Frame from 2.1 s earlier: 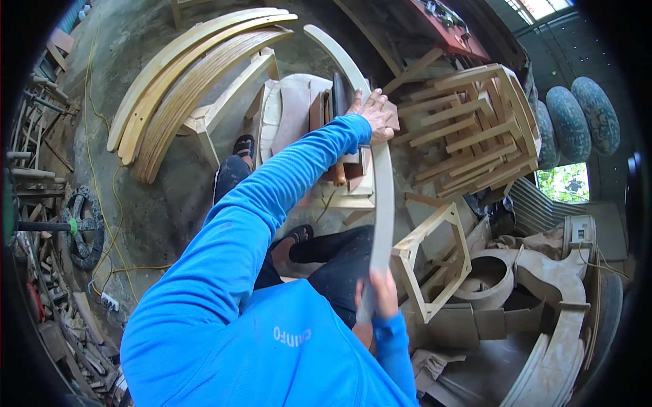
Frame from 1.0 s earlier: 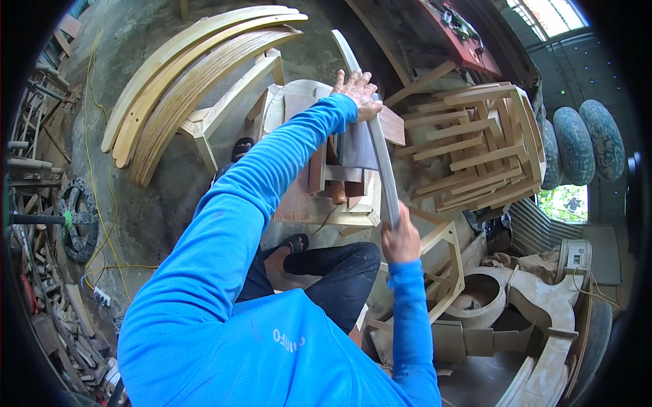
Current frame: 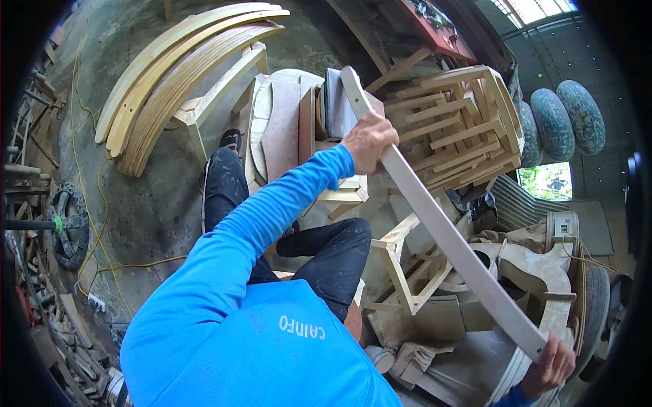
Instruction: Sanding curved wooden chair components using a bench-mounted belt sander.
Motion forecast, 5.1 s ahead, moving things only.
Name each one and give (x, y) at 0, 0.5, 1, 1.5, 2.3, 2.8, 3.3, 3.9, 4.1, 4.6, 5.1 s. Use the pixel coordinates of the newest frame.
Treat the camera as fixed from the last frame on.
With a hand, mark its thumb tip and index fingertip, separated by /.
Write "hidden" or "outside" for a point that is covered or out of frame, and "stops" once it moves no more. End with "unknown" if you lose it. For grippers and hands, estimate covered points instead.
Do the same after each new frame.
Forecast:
curved wooden chair rail: (423, 203) (453, 211) (432, 212) (370, 159) (369, 225) (388, 229) (432, 204) (372, 171) (391, 191) (497, 165) (414, 162)
left hand: (383, 164)/(395, 145) (411, 187)/(419, 168) (410, 174)/(409, 171) (371, 189)/(379, 141) (372, 211)/(381, 175) (376, 223)/(393, 221) (407, 183)/(414, 165) (364, 147)/(375, 139) (384, 176)/(394, 164) (463, 168)/(448, 142) (389, 114)/(395, 91)

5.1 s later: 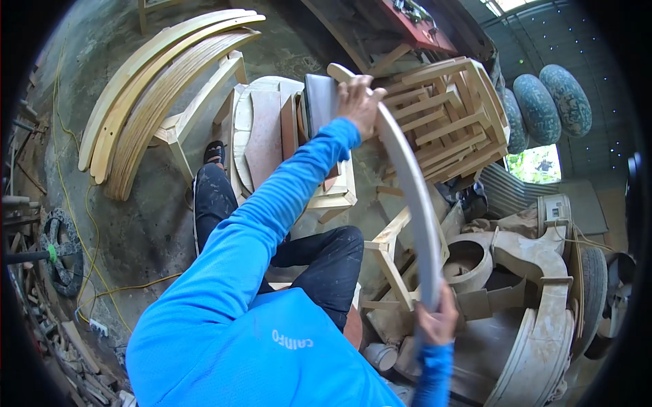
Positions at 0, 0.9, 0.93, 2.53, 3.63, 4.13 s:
curved wooden chair rail: (405, 168) (432, 262) (432, 260) (489, 141) (391, 205) (400, 218)
left hand: (378, 119)/(382, 95) (431, 278)/(448, 270) (429, 276)/(443, 267) (463, 139)/(430, 118) (384, 208)/(385, 166) (375, 213)/(389, 200)
right hand: (422, 305)/(445, 279) (493, 337)/(504, 324) (483, 341)/(492, 330) (597, 252)/(599, 203) (396, 327)/(421, 303) (490, 324)/(493, 313)

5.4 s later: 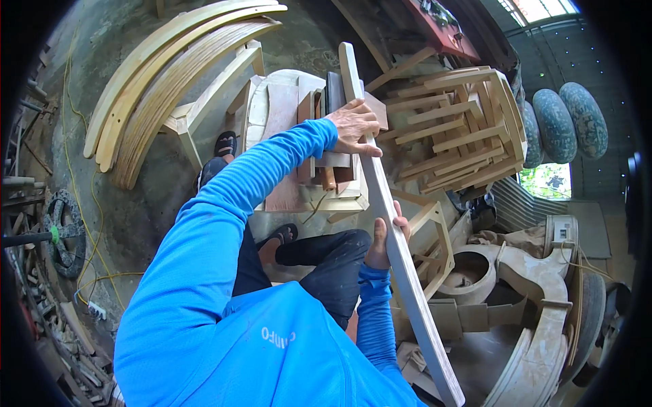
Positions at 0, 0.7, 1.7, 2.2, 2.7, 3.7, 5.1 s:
curved wooden chair rail: (385, 214) (393, 259) (371, 155) (375, 219) (377, 214) (385, 231) (374, 161)
left hand: (379, 159)/(371, 135) (385, 227)/(384, 198) (367, 172)/(372, 144) (368, 276)/(379, 271) (385, 218)/(385, 189) (382, 188)/(375, 154) (376, 113)/(367, 93)
right hand: (379, 222)/(394, 217) outside (389, 266)/(398, 258) (400, 349)/(400, 325) (371, 321)/(386, 293) (370, 362)/(391, 337) (372, 271)/(393, 248)

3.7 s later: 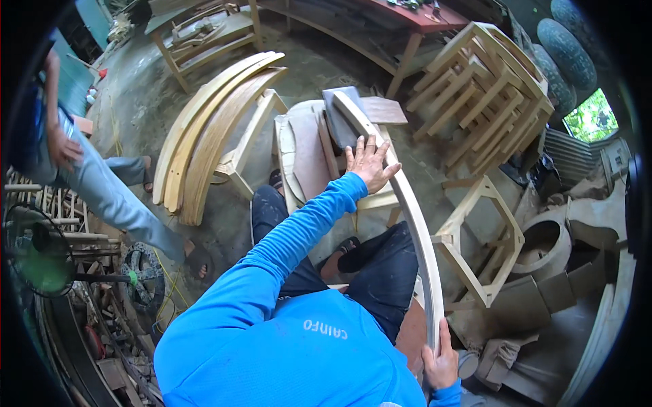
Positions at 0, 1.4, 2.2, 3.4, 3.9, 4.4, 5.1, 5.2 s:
curved wooden chair rail: (410, 201) (383, 144) (364, 110) (440, 160) (400, 82) (464, 164) (399, 174) (399, 184)
left hand: (398, 165)/(384, 139) (372, 105)/(362, 93) (359, 94)/(346, 82) (397, 115)/(383, 104) (365, 83)/(362, 78) (458, 167)/(430, 129) (402, 159)/(400, 162) (393, 153)/(391, 155)
right hand: (426, 346)/(446, 315) (413, 247)/(427, 218) (426, 168)/(409, 137) (596, 248)/(575, 211) (468, 59)/(427, 45) unknown

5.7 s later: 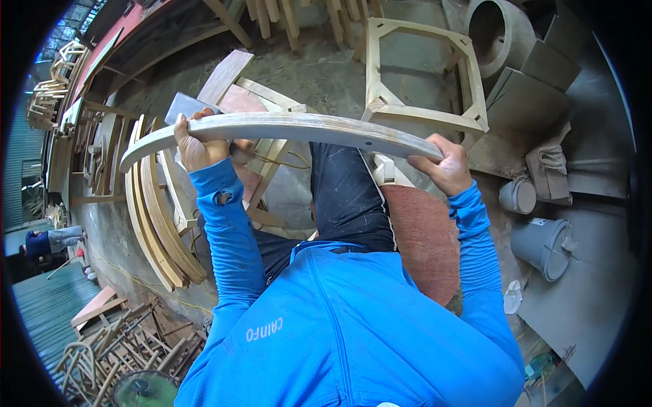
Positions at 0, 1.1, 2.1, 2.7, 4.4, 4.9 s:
curved wooden chair rail: (285, 125) (221, 156) (304, 141) (285, 163) (295, 144) (315, 83)
left hand: (177, 117)/(184, 121) (134, 131)/(143, 129) (322, 155)/(321, 135) (241, 110)/(220, 99) (225, 105)/(209, 98) (214, 101)/(208, 97)
right hand: (410, 159)/(422, 153) (364, 191)/(353, 167) unknown

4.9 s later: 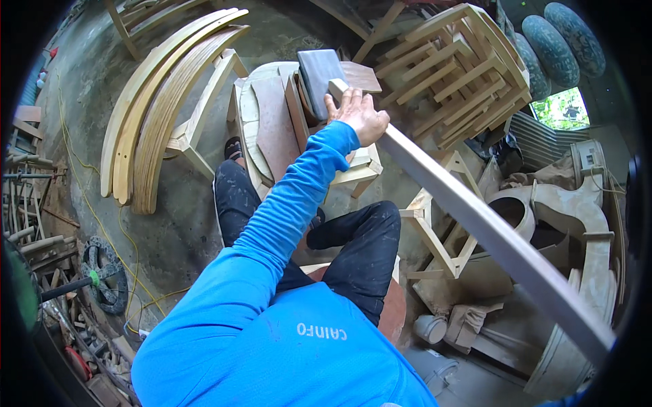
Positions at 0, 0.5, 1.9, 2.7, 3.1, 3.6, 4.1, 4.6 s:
curved wooden chair rail: (453, 195) (389, 188) (360, 141) (363, 143) (346, 104) (327, 72) (322, 60) (309, 31)
left hand: (380, 113)/(363, 95) (335, 74)/(329, 54) (357, 104)/(344, 75) (352, 94)/(337, 66) (329, 42)/(319, 19) (315, 6)/outside (305, 16)/(306, 2) outside

